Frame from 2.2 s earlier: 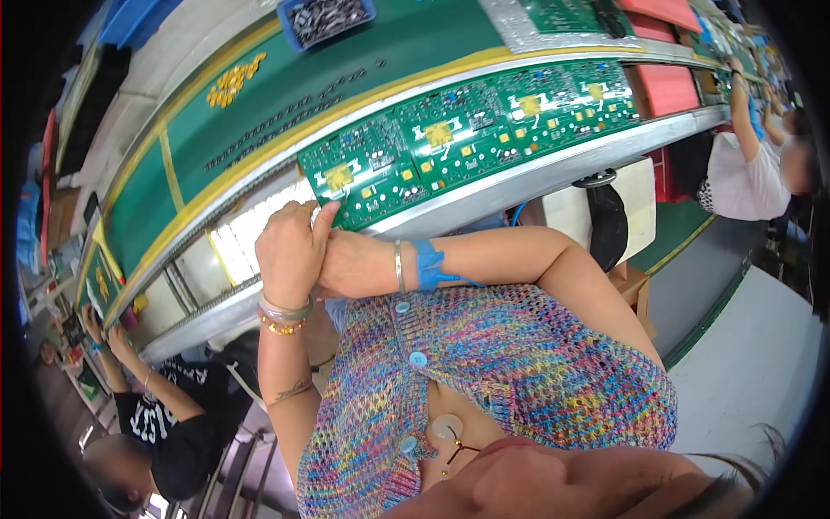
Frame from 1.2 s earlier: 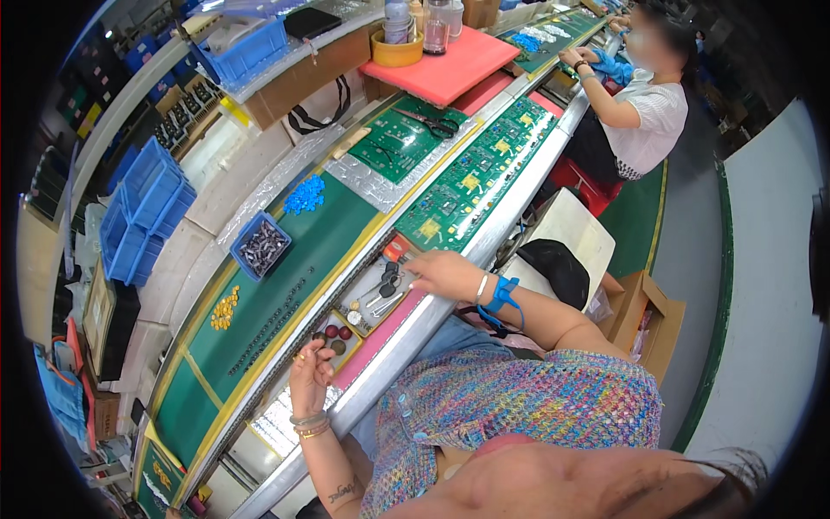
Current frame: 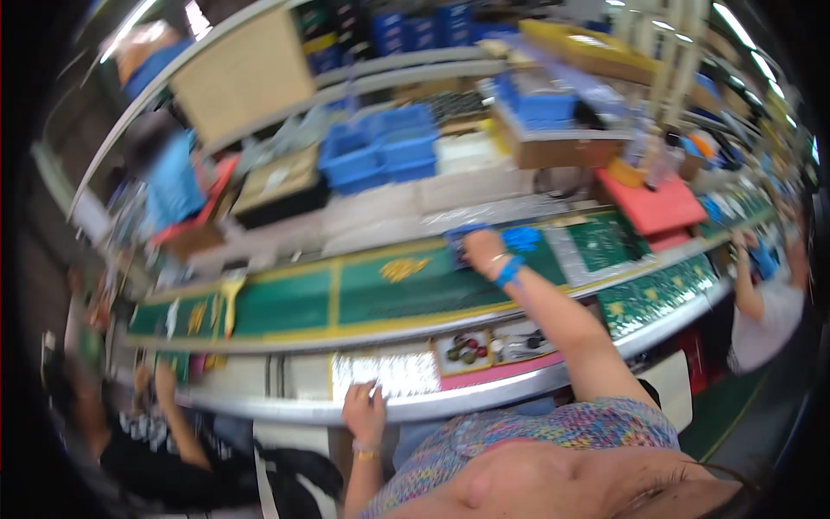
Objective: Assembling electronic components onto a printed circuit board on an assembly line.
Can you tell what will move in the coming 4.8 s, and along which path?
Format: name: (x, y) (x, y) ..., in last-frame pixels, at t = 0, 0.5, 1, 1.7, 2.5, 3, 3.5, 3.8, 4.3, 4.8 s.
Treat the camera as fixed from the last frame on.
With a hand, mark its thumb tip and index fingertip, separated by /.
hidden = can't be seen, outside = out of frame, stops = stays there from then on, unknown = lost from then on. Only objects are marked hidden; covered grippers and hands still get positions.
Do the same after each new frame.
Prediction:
green circuit board panel: (171, 366) (171, 366) (171, 366) (171, 366) (171, 366) (171, 366) (300, 368) (362, 362) (459, 346) (455, 351)
bunch of small black capacitors: hidden hidden (472, 244) (457, 318) (425, 349) (463, 340) (477, 343) (493, 348) (509, 366) (511, 368)
left hand: (381, 391)/(377, 384) (385, 383)/(382, 378) (387, 381)/(384, 376) (378, 383)/(376, 376) (430, 359)/(431, 349) (331, 371)/(327, 365) (275, 382)/(265, 367) (324, 390)/(319, 373) (419, 392)/(419, 387) (420, 391)/(421, 382)
right hand: (466, 256)/(473, 250) (478, 245)/(479, 240) (476, 246)/(479, 241) (457, 314)/(452, 322) (425, 350)/(424, 359) (457, 333)/(452, 332) (482, 345)/(476, 342) (496, 350)/(491, 347) (513, 369)/(512, 363) (515, 369)/(513, 362)

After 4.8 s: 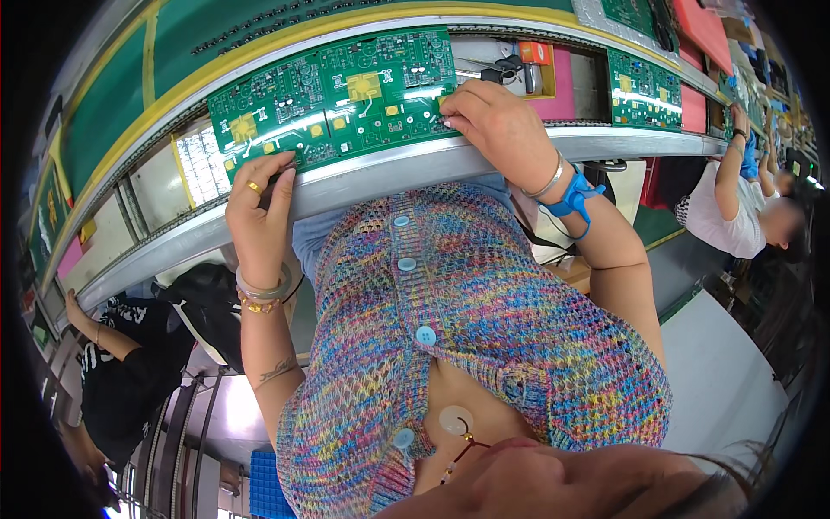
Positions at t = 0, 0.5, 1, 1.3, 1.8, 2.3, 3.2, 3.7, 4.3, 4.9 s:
bunch of small black capacitors: (446, 118) (444, 118) (481, 74) (477, 87) (478, 94) (488, 101) (485, 102) (484, 103) (456, 115) (447, 120)
small black capacitor: hidden hidden hidden hidden hidden hidden hidden hidden (302, 79) (286, 146)
left hand: (291, 172)/(290, 155) (290, 170)/(286, 156) (297, 171)/(297, 156) (304, 164)/(308, 149) (302, 161)/(308, 147) (301, 162)/(308, 144) (306, 145)/(316, 121) outside (290, 94)/(294, 71) (281, 156)/(281, 139)
right hand: (454, 121)/(450, 108) (453, 122)/(448, 109) (522, 58)/(498, 38) (502, 85)/(465, 87) (487, 100)/(464, 91) (489, 103)/(475, 102) (483, 120)/(473, 106) (485, 111)/(477, 94) (464, 120)/(462, 112) (460, 125)/(456, 116)

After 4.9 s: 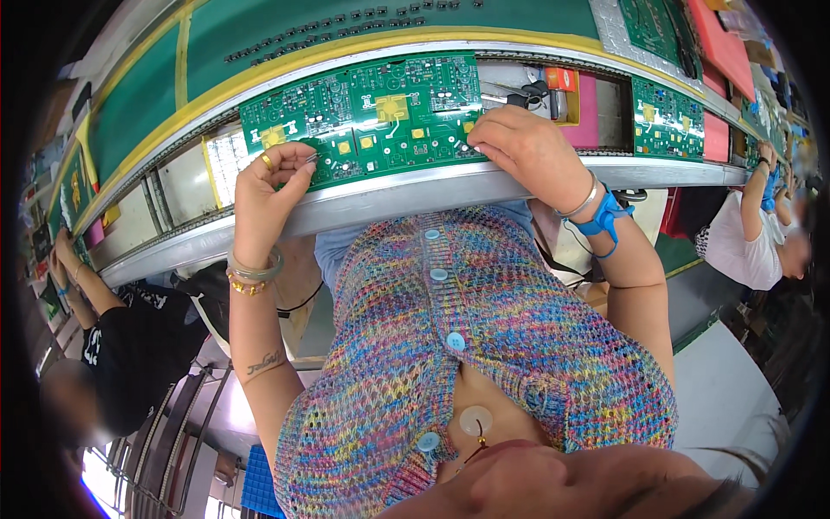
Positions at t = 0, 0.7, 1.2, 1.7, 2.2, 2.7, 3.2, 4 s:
small black capacitor: (315, 160) (323, 165) (332, 168) (344, 166) (344, 166) (344, 166) hidden hidden
small yellow component: hidden hidden hidden hidden outside (298, 53) (354, 178) (354, 176)
left hand: (310, 168)/(310, 150) (318, 175)/(316, 159) (325, 178)/(323, 165) (317, 145)/(314, 130) outside (287, 71)/(291, 55) (355, 185)/(341, 185) (356, 182)/(347, 182)
right hand: (484, 150)/(481, 141) (480, 183)/(481, 163) (467, 194)/(465, 184) (464, 192)/(465, 183) (542, 31)/(544, 21) outside (485, 56)/(492, 48) (483, 57)/(489, 50)

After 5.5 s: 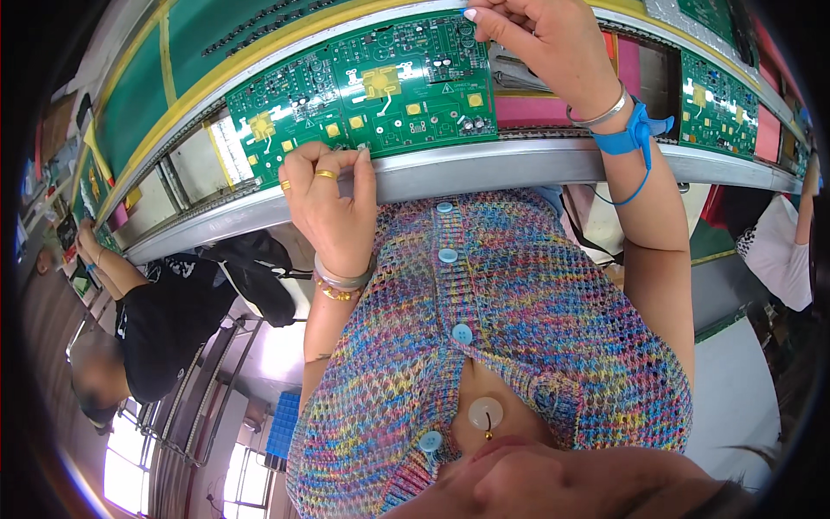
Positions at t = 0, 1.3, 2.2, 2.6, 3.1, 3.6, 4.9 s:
small yellow component: hidden hidden hidden hidden outside (256, 107) (285, 129)
small blue component: (467, 12) (472, 6) (474, 11) (465, 13) (417, 47) (425, 29) (459, 25)
left hand: (366, 156)/(355, 157) (361, 156)/(348, 158) (354, 153)/(344, 156) (319, 112)/(299, 110) outside (263, 106)/(271, 89) (293, 129)/(296, 125)
right hand: (479, 15)/(484, 13) (477, 16)/(487, 11) (468, 20)/(479, 15) (474, 23)/(482, 17) (449, 53)/(462, 53) (454, 29)/(471, 34) outside

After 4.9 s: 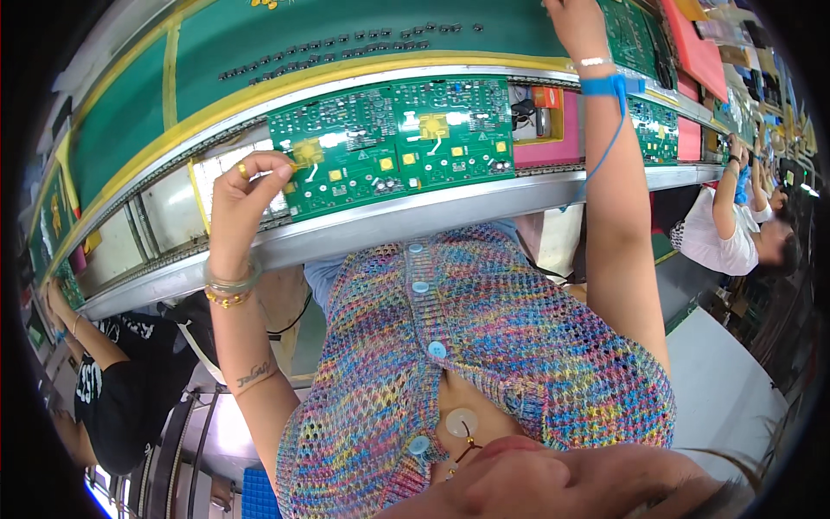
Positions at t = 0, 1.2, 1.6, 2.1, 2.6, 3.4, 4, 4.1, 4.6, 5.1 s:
small yellow component: (292, 167) (287, 209) (297, 203) (300, 205) (300, 205) (300, 205) (300, 205) (300, 205) hidden hidden
small blue component: hidden (456, 64) (371, 126) (353, 100) (346, 98) (340, 101) (330, 105) stops
small black push switch: hidden hidden hidden hidden hidden hidden (252, 77) (249, 79) (328, 118) (325, 122)
left hand: (286, 172)/(288, 169) (290, 216)/(283, 221) (302, 208)/(292, 213) (303, 212)/(289, 212) (303, 211)/(290, 213) (294, 151)/(280, 151) (252, 83)/(249, 76) (249, 87)/(246, 79) (326, 127)/(322, 117) (324, 132)/(322, 121)
right hand: outside (467, 63)/(468, 56) (381, 123)/(386, 122) (368, 93)/(380, 95) (367, 88)/(383, 90) (355, 92)/(369, 91) (503, 45)/(512, 46) (510, 40)/(516, 31) (490, 35)/(493, 24) (491, 35)/(494, 24)

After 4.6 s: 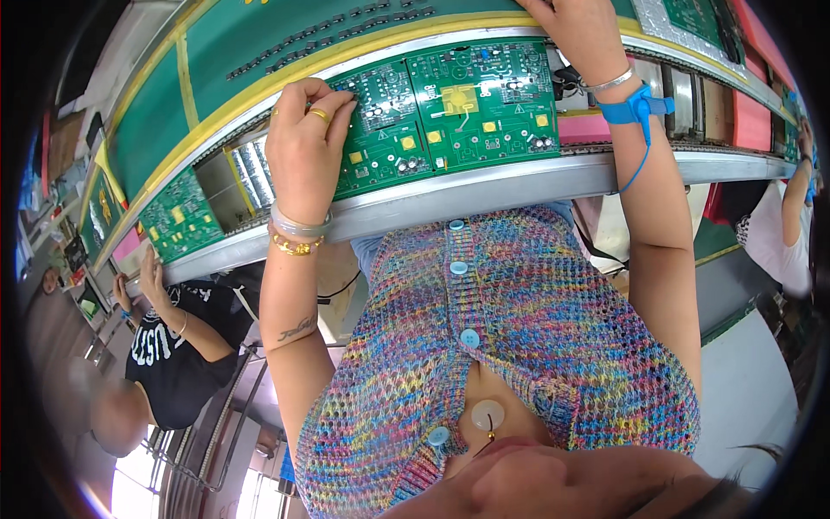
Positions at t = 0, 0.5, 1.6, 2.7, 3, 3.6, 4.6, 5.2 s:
green circuit board panel: (418, 117) (418, 117) (418, 117) (418, 117) (418, 117) (437, 96) (644, 95) (644, 95)
green circuit board panel: (179, 217) (179, 217) (179, 217) (179, 217) (179, 217) (191, 206) (385, 116) (393, 123)
small black push switch: hidden hidden outside (496, 64) (497, 64) hidden hidden hidden
small black push switch: hidden hidden hidden hidden hidden hidden outside (464, 63)
left hand: (353, 106)/(347, 97) (353, 111)/(349, 100) (319, 131)/(311, 110) (316, 180)/(310, 169) (317, 178)/(312, 166) (223, 188)/(190, 187) (330, 183)/(307, 165) (278, 69)/(274, 61)
right hand: outside outside outside (513, 67)/(511, 56) (516, 69)/(508, 57) (336, 214)/(320, 184) outside (476, 65)/(478, 55)

